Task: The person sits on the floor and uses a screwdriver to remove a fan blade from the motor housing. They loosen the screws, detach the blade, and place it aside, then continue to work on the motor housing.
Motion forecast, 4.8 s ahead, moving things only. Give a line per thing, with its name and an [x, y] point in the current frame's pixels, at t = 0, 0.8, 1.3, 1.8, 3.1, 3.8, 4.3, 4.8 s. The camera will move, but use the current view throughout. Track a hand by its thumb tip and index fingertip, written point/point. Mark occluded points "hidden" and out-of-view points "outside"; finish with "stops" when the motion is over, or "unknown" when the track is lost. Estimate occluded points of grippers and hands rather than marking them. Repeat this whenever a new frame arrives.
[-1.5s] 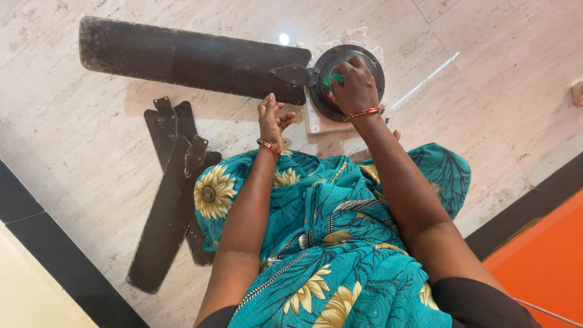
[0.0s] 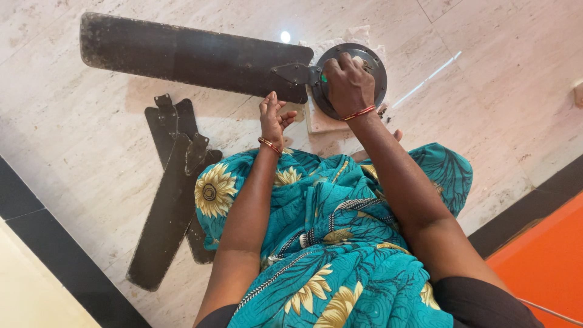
green-handled screwdriver: [324, 78] [328, 77] [327, 79] [340, 77] [339, 86] [336, 85] [333, 84] [326, 79]
right hand: [332, 75]/[330, 72] [337, 87]/[327, 66] [326, 76]/[337, 62] [342, 80]/[339, 72] [347, 87]/[348, 80] [346, 88]/[344, 79] [340, 87]/[337, 80] [327, 78]/[327, 67]

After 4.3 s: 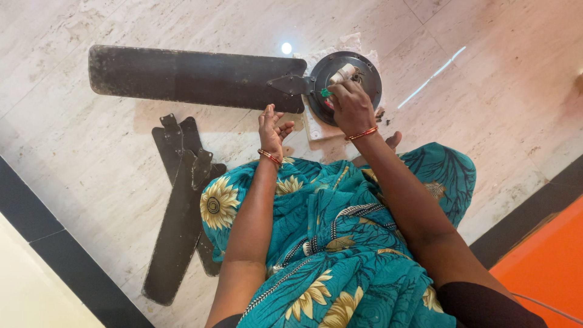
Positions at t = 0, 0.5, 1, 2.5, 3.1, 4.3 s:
right hand: [332, 95]/[329, 88] [319, 88]/[318, 77] [330, 88]/[327, 71] [332, 96]/[323, 81] [328, 89]/[315, 71] [328, 91]/[315, 76]

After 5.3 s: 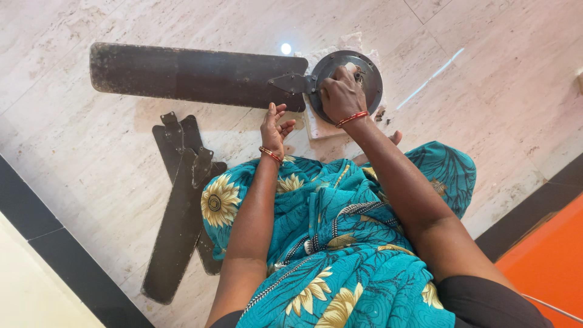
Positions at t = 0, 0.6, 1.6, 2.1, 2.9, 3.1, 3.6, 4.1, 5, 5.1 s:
green-handled screwdriver: hidden [336, 88] [334, 92] [335, 91] [330, 89] [329, 89] [327, 88] stops
right hand: [324, 91]/[325, 89] [341, 91]/[349, 83] [337, 90]/[348, 86] [339, 89]/[350, 85] [328, 89]/[335, 81] [328, 89]/[335, 82] [327, 86]/[336, 82] [333, 91]/[325, 73] [332, 86]/[323, 71] [332, 88]/[323, 77]

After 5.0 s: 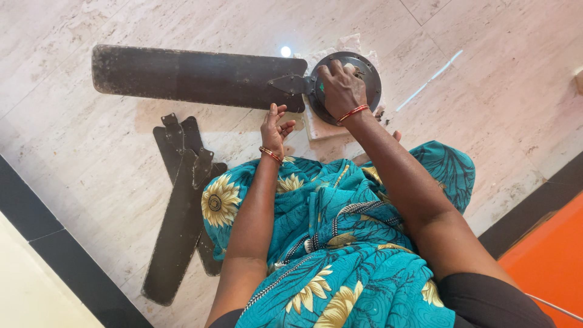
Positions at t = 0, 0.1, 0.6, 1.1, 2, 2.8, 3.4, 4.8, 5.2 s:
green-handled screwdriver: [322, 87] [322, 87] [323, 88] [324, 88] [357, 120] [357, 121] [357, 122] [339, 149] [338, 145]
left hand: [271, 106]/[282, 106] [272, 106]/[282, 107] [272, 106]/[282, 106] [272, 106]/[282, 106] [287, 113]/[281, 110] [312, 87]/[313, 79] [309, 86]/[311, 81] [362, 103]/[359, 100] [388, 109]/[394, 109]
right hand: [330, 87]/[322, 71] [331, 89]/[321, 78] [333, 90]/[324, 80] [331, 92]/[322, 86] [371, 108]/[369, 107] [368, 111]/[368, 111] [367, 111]/[368, 111] [340, 139]/[341, 138] [340, 141]/[343, 142]

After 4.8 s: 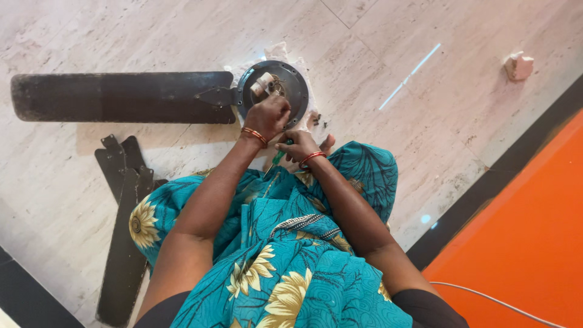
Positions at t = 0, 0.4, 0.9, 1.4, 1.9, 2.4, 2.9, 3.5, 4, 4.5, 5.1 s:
green-handled screwdriver: [279, 157] [277, 153] [275, 148] [264, 140] [243, 77] [245, 81] [242, 82] [239, 83] hidden hidden hidden
left hand: [288, 111]/[285, 108] [320, 115]/[325, 114] [265, 153]/[260, 138] [258, 150]/[259, 146] [213, 124]/[198, 122] [212, 123]/[193, 121] [212, 123]/[193, 121] [213, 122]/[195, 120] [213, 123]/[195, 120] [212, 122]/[195, 120] [211, 124]/[188, 128]
right hand: [278, 146]/[280, 145] [280, 149]/[285, 149] [279, 149]/[282, 142] [269, 140]/[269, 131] [240, 76]/[243, 66] [244, 80]/[246, 72] [243, 80]/[241, 72] [239, 85]/[238, 79] [235, 70]/[247, 73] [239, 89]/[240, 89] [238, 83]/[238, 82]

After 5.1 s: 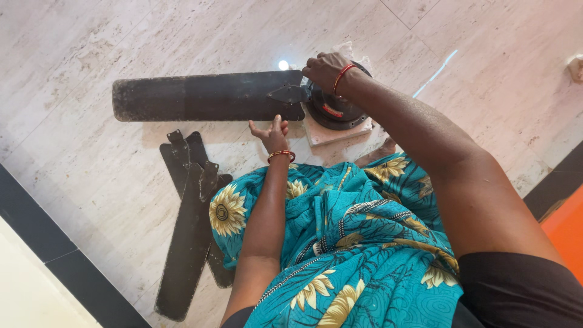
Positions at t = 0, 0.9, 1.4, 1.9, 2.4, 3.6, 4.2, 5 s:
right hand: [313, 76]/[311, 75] [309, 78]/[308, 75] [312, 80]/[307, 79] [317, 76]/[318, 70] [326, 75]/[322, 72] [315, 75]/[312, 76] stops

